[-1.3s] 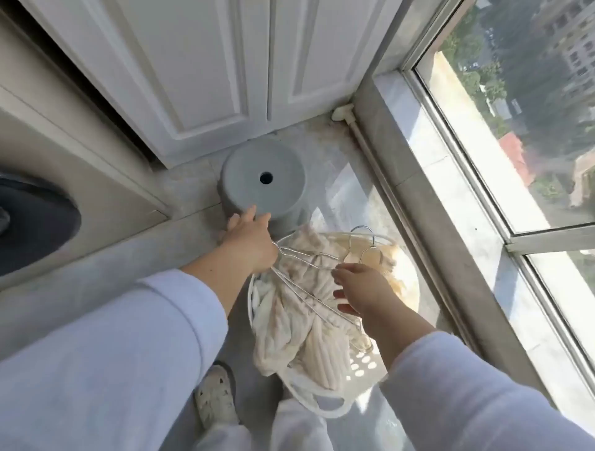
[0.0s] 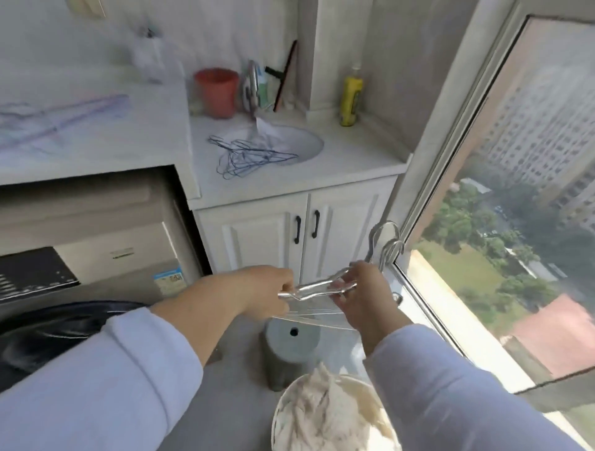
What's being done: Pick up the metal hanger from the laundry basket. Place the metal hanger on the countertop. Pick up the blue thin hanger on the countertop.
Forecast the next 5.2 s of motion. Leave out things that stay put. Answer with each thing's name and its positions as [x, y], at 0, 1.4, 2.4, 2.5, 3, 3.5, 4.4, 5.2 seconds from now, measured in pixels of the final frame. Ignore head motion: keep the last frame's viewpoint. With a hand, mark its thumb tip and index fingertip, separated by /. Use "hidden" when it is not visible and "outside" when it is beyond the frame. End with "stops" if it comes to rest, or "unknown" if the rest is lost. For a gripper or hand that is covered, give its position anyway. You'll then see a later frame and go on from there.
silver metal hangers: [337, 286] [31, 33] [121, 52] [118, 51] [96, 46] [48, 27] [74, 44] [83, 106]
bunch of thin dark blue wire hangers: [247, 156] [247, 156] [243, 139] [240, 132] [201, 90] [103, 63] [109, 60] [87, 70]
left hand: [288, 302]/[291, 289] [98, 46]/[108, 45] [142, 70]/[148, 69] [143, 69]/[149, 70] [141, 54]/[148, 49] [111, 43]/[115, 43] [112, 50]/[111, 54] [43, 138]/[49, 115]
right hand: [347, 272]/[346, 271] [216, 126]/[213, 125] [227, 149]/[235, 148] [227, 146]/[228, 150] [198, 77]/[194, 69] [99, 57]/[108, 68] [111, 61]/[105, 58] [113, 102]/[110, 103]

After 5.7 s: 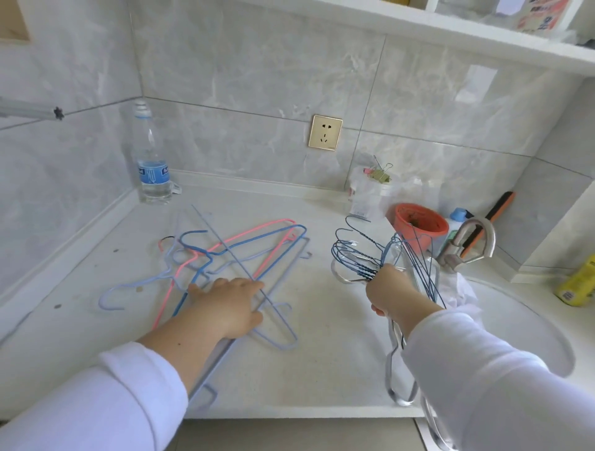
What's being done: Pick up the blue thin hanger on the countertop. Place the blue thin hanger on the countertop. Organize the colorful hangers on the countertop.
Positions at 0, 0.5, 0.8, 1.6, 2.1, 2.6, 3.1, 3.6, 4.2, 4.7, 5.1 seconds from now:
silver metal hangers: [393, 327] [372, 317] [362, 318] stops
bunch of thin dark blue wire hangers: [383, 272] [353, 273] [297, 287] stops
pale blue plastic hanger: [223, 274] [223, 274] [182, 278] [189, 271] [254, 209] [284, 218] [290, 195] [229, 249] [265, 270] [248, 256] [260, 238]
bright blue plastic hanger: [232, 270] [232, 270] [232, 270] [232, 270] [228, 293] [250, 308] [210, 254] [216, 232] [282, 250] [267, 240] [266, 218]
pink plastic hanger: [223, 260] [223, 260] [223, 260] [223, 260] [223, 260] [223, 260] [223, 260] [223, 260] [184, 267] [201, 202] [229, 189]
left hand: [258, 309]/[262, 276] [227, 305]/[225, 280] [148, 287]/[146, 272] [182, 169]/[172, 178] [191, 255]/[171, 258] [212, 305]/[199, 311] [179, 238]/[187, 242] [191, 208]/[213, 204] [147, 276]/[132, 267] [172, 214]/[180, 221] [211, 217]/[216, 214]

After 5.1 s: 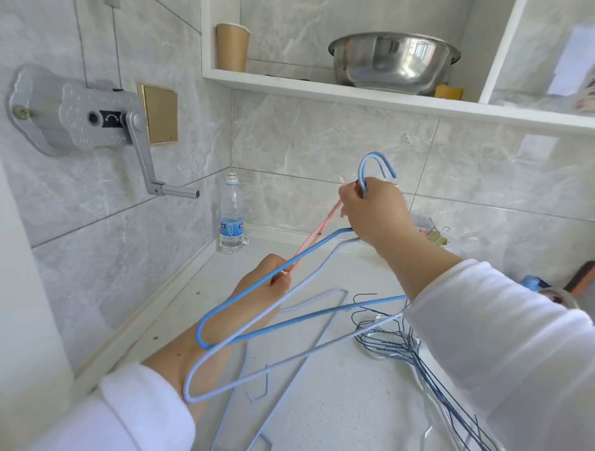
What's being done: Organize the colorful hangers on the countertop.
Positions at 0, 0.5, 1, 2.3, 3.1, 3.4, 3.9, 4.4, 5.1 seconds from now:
bunch of thin dark blue wire hangers: [414, 353] [414, 353] [414, 353] [414, 353] [414, 353] [414, 353] [414, 353] [414, 353] [440, 350]
pale blue plastic hanger: [335, 298] [386, 328] [367, 297] [294, 333] [275, 330] [278, 331] [281, 339] [300, 346] [331, 354]
bright blue plastic hanger: [325, 274] [383, 319] [363, 278] [271, 329] [268, 328] [272, 329] [275, 338] [295, 345] [335, 355]
pink plastic hanger: [302, 249] [338, 278] [358, 273] [271, 342] [259, 328] [261, 329] [268, 338] [289, 344] [334, 355]
pale blue plastic hanger: [274, 358] [274, 358] [274, 358] [242, 307] [234, 324] [234, 325] [262, 337] [286, 344] [332, 354]
left hand: [292, 275]/[298, 274] [306, 232]/[309, 221] [349, 240]/[368, 246] [264, 289]/[268, 282] [262, 280]/[269, 276] [263, 282]/[271, 278] [286, 301]/[294, 302] [305, 310]/[310, 318] [339, 307]/[345, 312]
right hand: [348, 183]/[348, 205] [366, 173]/[352, 179] [378, 177]/[379, 197] [284, 206]/[294, 190] [283, 233]/[278, 241] [290, 229]/[283, 237] [286, 239]/[282, 228] [285, 249]/[293, 274] [420, 372]/[418, 357]

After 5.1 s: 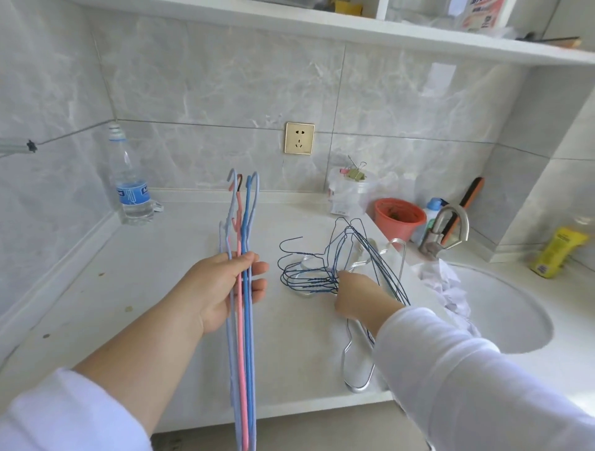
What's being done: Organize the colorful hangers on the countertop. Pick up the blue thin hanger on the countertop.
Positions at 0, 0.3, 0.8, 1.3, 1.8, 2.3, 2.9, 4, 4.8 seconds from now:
silver metal hangers: [363, 330] [363, 330] [363, 330] [363, 330] [363, 330] [363, 330] [363, 330] [363, 330] [369, 301]
bunch of thin dark blue wire hangers: [353, 274] [368, 252] [388, 241] [243, 298] [220, 315] [207, 309] [213, 306] [218, 289] [247, 302]
pale blue plastic hanger: [251, 302] [246, 301] [247, 287] [214, 302] [210, 318] [199, 313] [198, 312] [202, 299] [229, 309]
bright blue plastic hanger: [246, 302] [241, 301] [242, 287] [209, 302] [204, 319] [193, 314] [192, 314] [198, 300] [224, 309]
pink plastic hanger: [240, 302] [235, 301] [235, 287] [198, 304] [196, 321] [183, 316] [183, 316] [190, 302] [219, 309]
pale blue plastic hanger: [231, 302] [229, 301] [229, 287] [192, 305] [189, 312] [176, 308] [176, 308] [185, 294] [212, 310]
left hand: [253, 255]/[261, 258] [251, 254]/[259, 257] [247, 246]/[255, 250] [209, 256]/[215, 257] [216, 280]/[214, 270] [210, 279]/[211, 267] [208, 276]/[206, 272] [218, 270]/[225, 270] [249, 271]/[258, 261]
right hand: [343, 298]/[342, 285] [363, 276]/[357, 268] [376, 217]/[359, 203] [241, 267]/[231, 258] [214, 278]/[205, 276] [169, 258]/[197, 208] [185, 236]/[194, 248] [184, 201]/[176, 208] [348, 270]/[366, 251]

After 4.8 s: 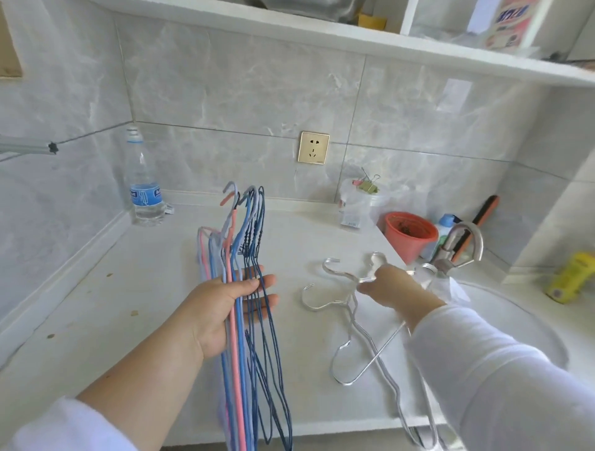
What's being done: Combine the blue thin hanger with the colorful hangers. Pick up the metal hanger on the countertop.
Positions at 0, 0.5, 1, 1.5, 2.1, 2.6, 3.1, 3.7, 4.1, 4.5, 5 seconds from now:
silver metal hangers: [381, 321] [384, 329] [393, 328] [373, 310] [252, 318] [220, 332] [271, 308] [250, 308] [260, 314] [286, 304] [300, 292]
bunch of thin dark blue wire hangers: [257, 316] [264, 318] [278, 319] [266, 320] [237, 325] [210, 331] [258, 298] [255, 301] [252, 307] [264, 306] [276, 300]
pale blue plastic hanger: [237, 321] [247, 321] [260, 321] [246, 319] [223, 326] [201, 328] [248, 289] [250, 292] [246, 298] [259, 297] [271, 298]
bright blue plastic hanger: [232, 321] [240, 320] [252, 320] [241, 319] [218, 327] [195, 328] [244, 288] [245, 288] [246, 294] [259, 293] [271, 294]
pink plastic hanger: [228, 321] [235, 320] [249, 320] [235, 318] [210, 327] [188, 330] [239, 281] [230, 280] [231, 281] [249, 279] [265, 280]
pale blue plastic hanger: [220, 321] [229, 319] [242, 318] [228, 318] [205, 317] [187, 322] [237, 283] [230, 289] [231, 290] [249, 289] [266, 287]
left hand: [259, 283]/[269, 272] [267, 285]/[276, 275] [281, 283]/[289, 273] [265, 285]/[275, 274] [244, 287]/[246, 286] [240, 325]/[247, 309] [252, 318]/[258, 286] [256, 232]/[241, 199] [259, 227]/[241, 197] [282, 228]/[260, 177] [290, 198]/[262, 179]
right hand: [359, 286]/[378, 267] [372, 302]/[371, 312] [381, 335]/[383, 336] [352, 294]/[351, 293] [243, 289]/[236, 302] [250, 288]/[258, 242] [299, 286]/[284, 260] [270, 274]/[261, 237] [232, 288]/[232, 239] unknown

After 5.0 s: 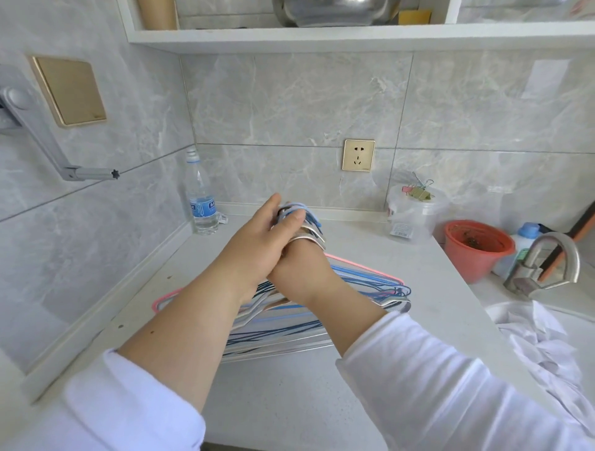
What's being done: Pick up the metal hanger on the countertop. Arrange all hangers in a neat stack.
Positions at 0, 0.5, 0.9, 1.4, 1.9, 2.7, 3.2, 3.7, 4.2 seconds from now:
silver metal hangers: [284, 312] [294, 288] [295, 289] [290, 295] [301, 284] [302, 220] [306, 200] [308, 205] [308, 205]
bunch of thin dark blue wire hangers: [293, 314] [287, 293] [293, 289] [290, 291] [297, 280] [302, 220] [305, 199] stops
pale blue plastic hanger: [288, 312] [285, 289] [290, 288] [290, 286] [298, 274] [304, 217] [307, 197] stops
bright blue plastic hanger: [288, 307] [284, 284] [290, 285] [289, 284] [298, 271] [304, 215] [307, 196] stops
pink plastic hanger: [284, 293] [282, 280] [285, 279] [287, 277] [296, 267] [303, 214] [306, 195] stops
pale blue plastic hanger: [284, 299] [282, 282] [285, 283] [287, 281] [296, 270] [303, 216] [306, 196] stops
left hand: [305, 212]/[285, 193] [285, 256]/[299, 215] [286, 292]/[278, 241] [264, 281]/[275, 245] [262, 274]/[273, 240] [274, 210]/[284, 189] [281, 192]/[290, 174] [291, 199]/[285, 174] [299, 203]/[285, 175]
right hand: [258, 252]/[254, 238] [251, 202]/[266, 231] [254, 227]/[275, 250] [257, 254]/[289, 260] [336, 290]/[348, 234] [343, 226]/[341, 202] [342, 204]/[339, 187] [335, 214]/[342, 180] [328, 217]/[341, 182]

